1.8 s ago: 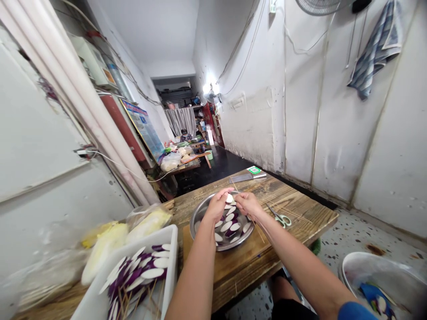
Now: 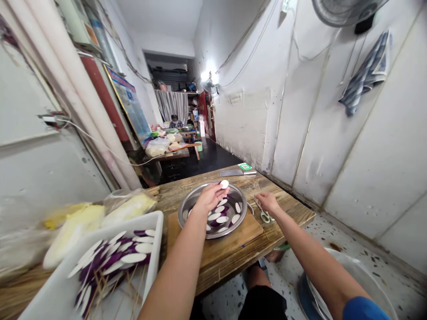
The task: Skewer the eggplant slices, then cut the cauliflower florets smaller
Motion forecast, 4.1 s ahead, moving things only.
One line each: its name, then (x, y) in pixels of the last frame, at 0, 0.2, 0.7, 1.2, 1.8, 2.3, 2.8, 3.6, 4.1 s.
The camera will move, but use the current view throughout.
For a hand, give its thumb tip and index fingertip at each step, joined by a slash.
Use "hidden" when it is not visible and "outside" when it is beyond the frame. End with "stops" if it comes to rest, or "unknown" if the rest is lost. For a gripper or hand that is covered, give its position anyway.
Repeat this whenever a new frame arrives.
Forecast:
bamboo skewer: (262, 201) (258, 195) (230, 208) (227, 208) stops
small round eggplant slice: (224, 185) (221, 182) (214, 184) (213, 181) (214, 184) (212, 184) (212, 184) (213, 184) (215, 184)
left hand: (224, 184)/(221, 183) (221, 182)/(220, 182) (216, 182)/(214, 183) (215, 184)/(213, 181) (211, 183)/(210, 182) (211, 183)/(210, 183) (210, 183)/(209, 183) (212, 183)/(211, 183) (215, 183)/(212, 183)
right hand: (255, 190)/(259, 198) (251, 188)/(247, 191) (223, 200)/(220, 198) (220, 199)/(217, 202) (219, 201)/(215, 206) stops

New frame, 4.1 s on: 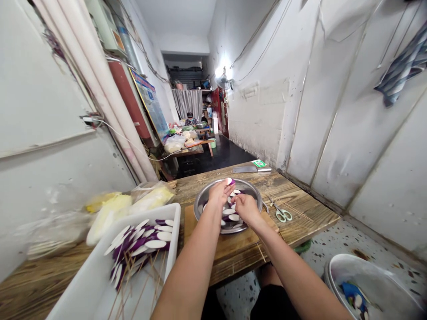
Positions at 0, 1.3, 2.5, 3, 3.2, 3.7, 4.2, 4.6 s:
bamboo skewer: (241, 206) hidden (245, 203) (244, 204) (245, 205) (241, 203) (238, 199) (239, 197)
small round eggplant slice: (230, 181) (229, 181) (244, 183) (242, 184) (241, 184) (234, 190) stops
left hand: (229, 180)/(226, 180) (228, 178)/(226, 178) (226, 189)/(226, 188) unknown

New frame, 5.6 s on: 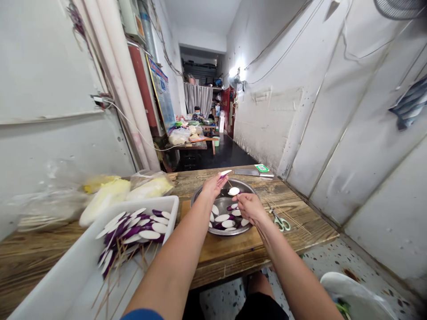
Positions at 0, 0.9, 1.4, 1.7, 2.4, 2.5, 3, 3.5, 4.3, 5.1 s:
bamboo skewer: (240, 200) (240, 201) (240, 200) (240, 200) (240, 202) (240, 202) (241, 202) (241, 202) (249, 201) (249, 203)
small round eggplant slice: (234, 191) (234, 192) (234, 192) (234, 192) (235, 193) (235, 193) (236, 192) (236, 192) (247, 185) (246, 186)
long oval eggplant slice: (225, 173) (225, 173) (225, 172) (226, 173) (226, 174) (227, 174) (229, 175) (232, 177) (249, 179) (248, 180)
right hand: (235, 195)/(234, 199) (236, 196)/(234, 200) (236, 196)/(235, 201) (236, 197)/(234, 201) (235, 196)/(234, 201) (235, 197)/(234, 202) (236, 195)/(236, 201) (236, 195)/(236, 201) (247, 188)/(244, 194) (245, 189)/(244, 194)

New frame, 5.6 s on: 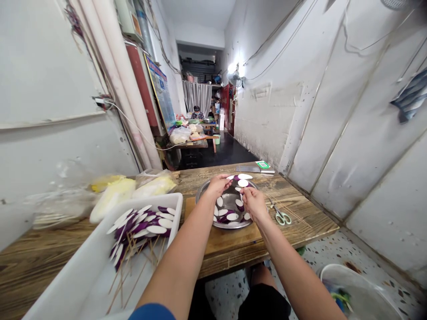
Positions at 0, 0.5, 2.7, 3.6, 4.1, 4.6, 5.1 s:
small round eggplant slice: (243, 183) (237, 187) (233, 190) stops
long oval eggplant slice: (244, 177) (236, 180) (232, 183) stops
oval eggplant slice: (231, 179) (229, 173) hidden (224, 173) stops
left hand: (232, 180)/(231, 176) (226, 172)/(226, 171) unknown
right hand: (243, 187)/(242, 192) (237, 191)/(236, 197) (236, 195)/(233, 200) stops

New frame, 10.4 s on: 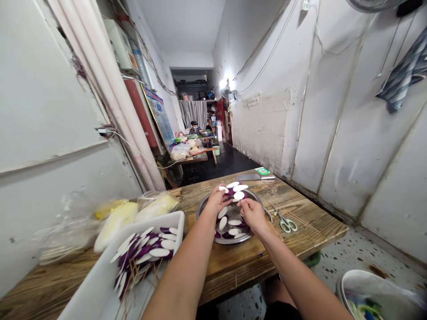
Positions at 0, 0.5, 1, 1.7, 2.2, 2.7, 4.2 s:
narrow oval eggplant slice: (223, 189) (222, 179) (224, 180) (223, 182) (223, 183) stops
left hand: (228, 190)/(224, 183) (222, 181)/(222, 179) (221, 180)/(223, 181) (221, 180)/(222, 181) (223, 182)/(222, 182) stops

